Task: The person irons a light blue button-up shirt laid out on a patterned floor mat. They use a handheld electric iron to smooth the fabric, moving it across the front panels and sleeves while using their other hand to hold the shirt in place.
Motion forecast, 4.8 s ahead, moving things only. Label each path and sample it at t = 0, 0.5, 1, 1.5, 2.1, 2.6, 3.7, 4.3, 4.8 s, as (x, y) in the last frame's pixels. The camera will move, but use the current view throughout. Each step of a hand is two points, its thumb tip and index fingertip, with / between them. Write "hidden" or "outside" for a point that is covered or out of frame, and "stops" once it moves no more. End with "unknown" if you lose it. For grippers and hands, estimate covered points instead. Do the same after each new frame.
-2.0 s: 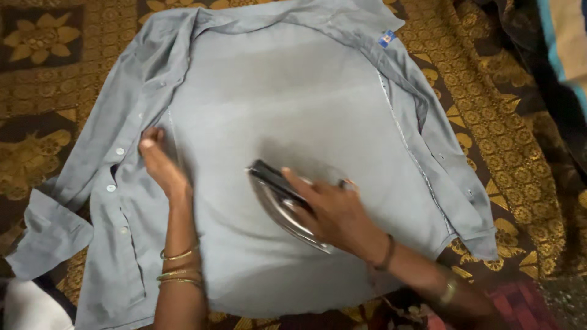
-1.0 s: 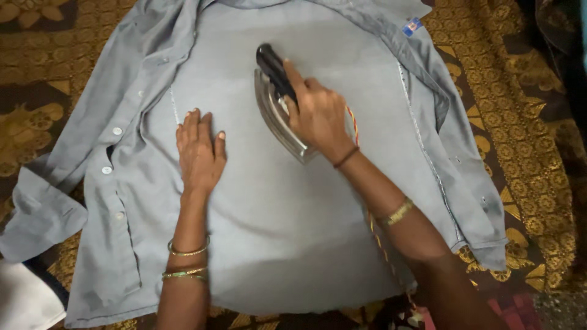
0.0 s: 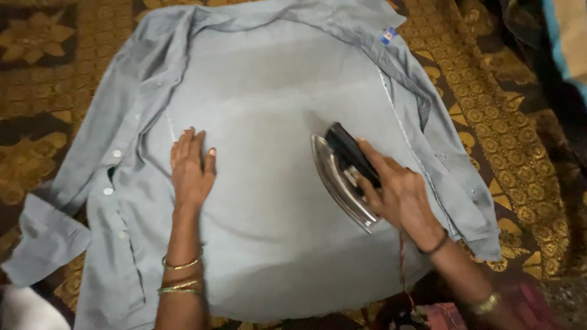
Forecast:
steel electric iron with black handle: (350, 176) (360, 158) (354, 94) (365, 102) (404, 179) (390, 140) (349, 49) (353, 81) (368, 142)
right hand: (361, 176)/(364, 138) (373, 159)/(380, 121) (360, 90)/(369, 54) (366, 98)/(381, 63) (410, 181)/(427, 144) (399, 140)/(412, 101) (349, 32)/(364, 19) (349, 73)/(373, 35) (364, 138)/(389, 104)

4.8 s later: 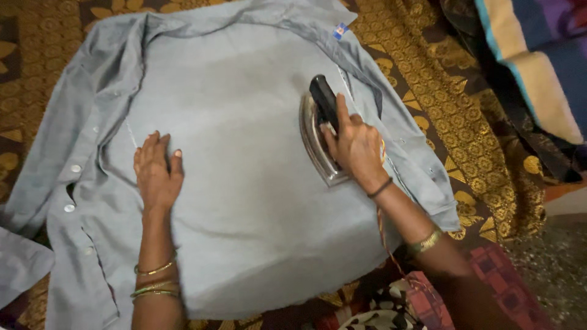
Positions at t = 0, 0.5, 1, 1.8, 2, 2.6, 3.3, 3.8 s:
steel electric iron with black handle: (327, 131) (331, 211) (262, 239) (378, 223) (379, 220) (370, 239) (314, 261) (283, 272)
left hand: (177, 154)/(166, 137) (178, 158)/(167, 142) (167, 161)/(166, 148) (239, 308)/(251, 297) (254, 328)/(265, 317) (279, 297)/(287, 299) (195, 261)/(201, 270) (177, 208)/(170, 192)
right hand: (324, 127)/(343, 92) (339, 218)/(331, 185) (269, 256)/(248, 227) (399, 228)/(383, 204) (403, 224)/(385, 198) (396, 249)/(371, 232) (338, 275)/(300, 252) (308, 293)/(270, 264)

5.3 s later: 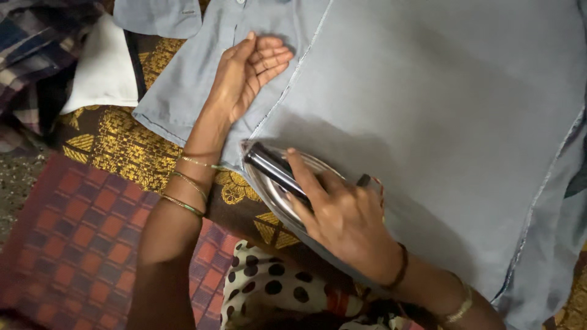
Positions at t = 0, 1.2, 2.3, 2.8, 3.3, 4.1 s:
steel electric iron with black handle: (298, 191) (340, 198) (442, 282) (523, 250) (584, 155) outside
left hand: (250, 31)/(280, 43) (242, 23)/(278, 41) (417, 80)/(414, 52) (435, 71)/(440, 26) (437, 68)/(443, 24) (443, 67)/(452, 23)
right hand: (291, 197)/(292, 151) (341, 207)/(354, 165) (441, 279)/(473, 243) (535, 248)/outside outside outside

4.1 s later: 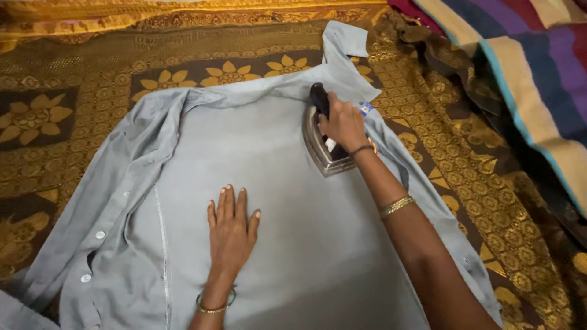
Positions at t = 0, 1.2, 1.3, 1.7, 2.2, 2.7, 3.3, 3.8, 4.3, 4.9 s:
steel electric iron with black handle: (325, 134) (313, 92) (314, 92) (314, 120) (299, 105) (291, 112) (279, 100) (282, 131) (266, 102) (271, 132)
right hand: (321, 117)/(330, 99) (307, 73)/(318, 57) (307, 75)/(318, 60) (308, 109)/(312, 80) (293, 90)/(293, 67) (285, 103)/(279, 74) (267, 79)/(272, 58) (275, 121)/(267, 92) (255, 86)/(259, 62) (264, 124)/(255, 94)

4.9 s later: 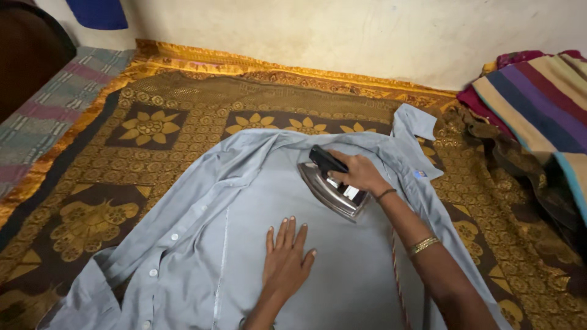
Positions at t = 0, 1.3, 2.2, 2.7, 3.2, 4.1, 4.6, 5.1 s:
steel electric iron with black handle: (334, 183) (304, 161) (295, 165) (287, 172) (281, 177) (281, 196) (277, 194) (334, 240)
left hand: (313, 251)/(303, 225) (313, 251)/(302, 225) (314, 251)/(304, 225) (295, 232)/(270, 209) (293, 235)/(271, 213) (277, 226)/(252, 213) (276, 226)/(255, 213) (266, 225)/(249, 214)
right hand: (330, 175)/(328, 150) (301, 147)/(301, 125) (286, 153)/(288, 132) (278, 164)/(277, 137) (271, 166)/(271, 143) (274, 190)/(266, 166) (267, 181)/(268, 157) (327, 228)/(335, 216)

